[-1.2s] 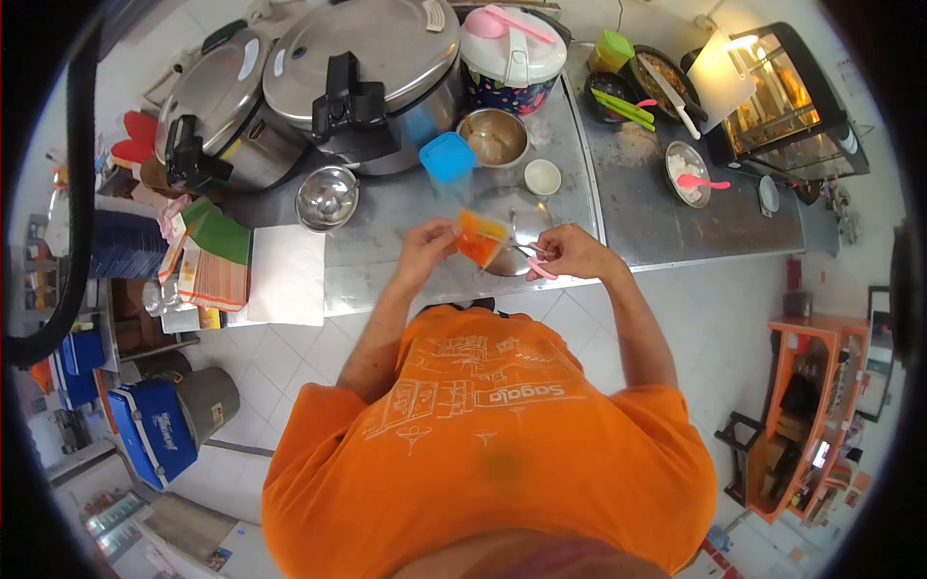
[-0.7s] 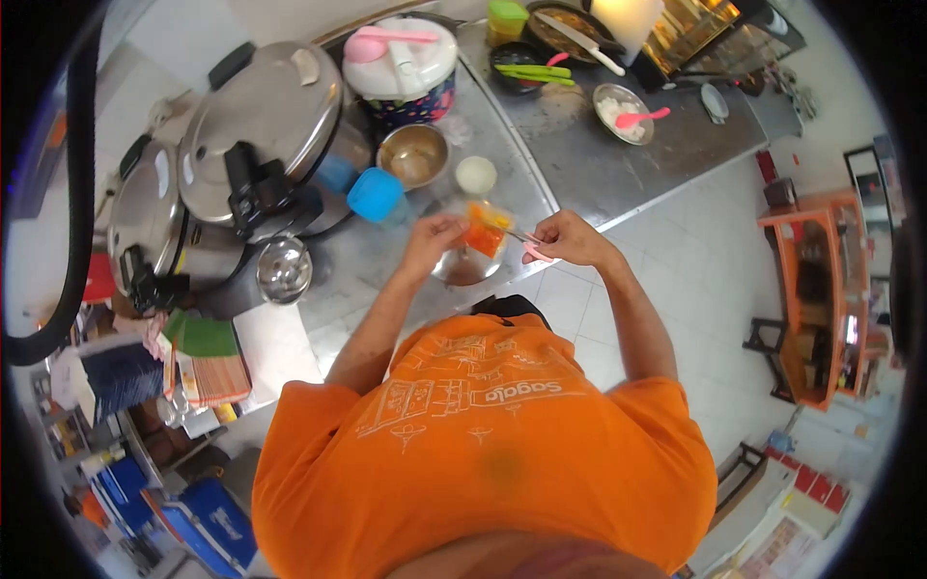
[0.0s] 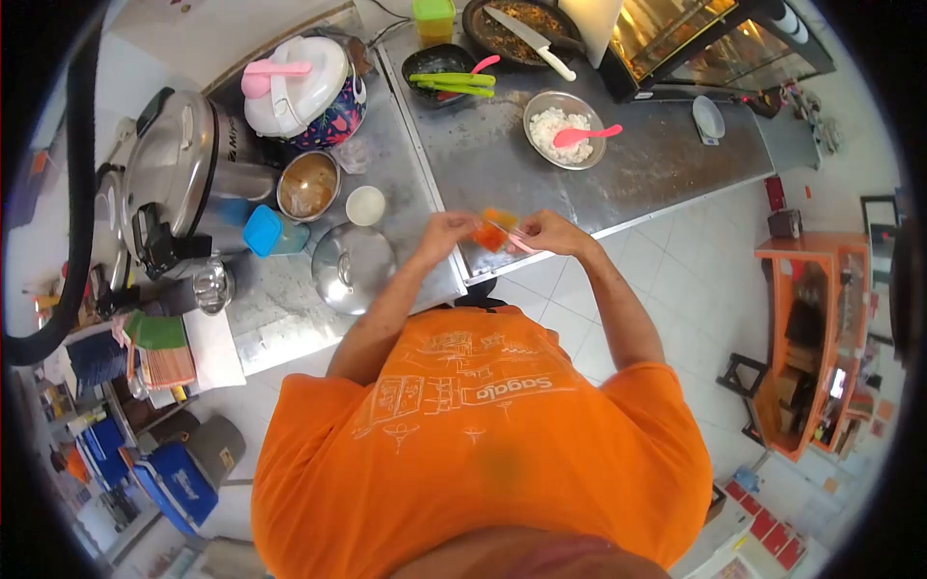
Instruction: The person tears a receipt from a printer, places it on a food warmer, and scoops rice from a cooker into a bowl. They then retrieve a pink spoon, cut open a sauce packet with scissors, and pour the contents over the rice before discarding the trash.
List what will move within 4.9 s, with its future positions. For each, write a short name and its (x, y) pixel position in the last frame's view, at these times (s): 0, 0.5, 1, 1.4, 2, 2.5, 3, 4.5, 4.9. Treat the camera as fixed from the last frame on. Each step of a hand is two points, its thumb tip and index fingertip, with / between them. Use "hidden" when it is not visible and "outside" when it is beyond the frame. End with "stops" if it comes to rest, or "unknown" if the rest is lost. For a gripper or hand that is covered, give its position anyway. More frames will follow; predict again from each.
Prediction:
orange sauce packet: (494, 230) (469, 242) (533, 174) (567, 132) (559, 127) (560, 121) (563, 125) stops
pink-handled scissors: (516, 237) (537, 219) (554, 211) stops
left hand: (477, 222)/(480, 221) (459, 236)/(459, 235) (515, 168)/(517, 166) (553, 138)/(547, 139) (563, 136)/(560, 136) (563, 134)/(559, 131) (568, 135)/(569, 135) (565, 127)/(570, 131) (558, 129)/(562, 131)
right hand: (514, 241)/(528, 250) (532, 224)/(541, 233) (572, 184)/(559, 176) (589, 128)/(583, 130) (582, 135)/(574, 125) (580, 120)/(580, 124) (579, 132)/(580, 137) (577, 129)/(576, 136) (577, 130)/(574, 129)

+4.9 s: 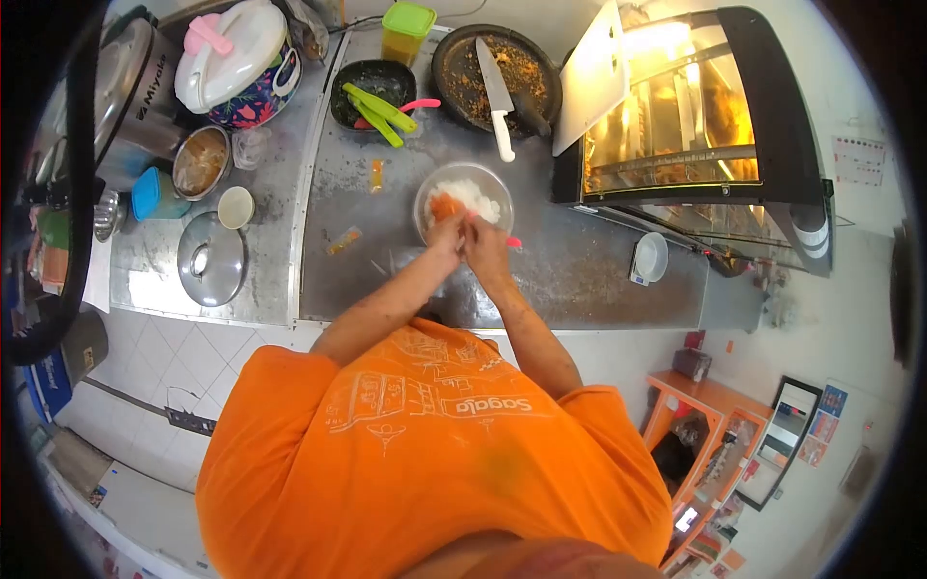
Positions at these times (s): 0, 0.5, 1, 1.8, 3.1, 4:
orange sauce packet: (465, 217) (463, 217) (473, 232) (491, 258) (718, 407) (731, 398)
pink rice spoon: (513, 242) (513, 242) (466, 228) (475, 233) hidden hidden
left hand: (459, 208)/(464, 212) (461, 207)/(467, 212) (392, 239)/(387, 225) (381, 173)/(373, 176) (712, 404)/(711, 399) (739, 371)/(733, 369)
right hand: (468, 224)/(468, 221) (472, 228)/(472, 218) (485, 220)/(484, 222) (493, 271)/(501, 265) (713, 414)/(714, 415) (731, 399)/(728, 401)

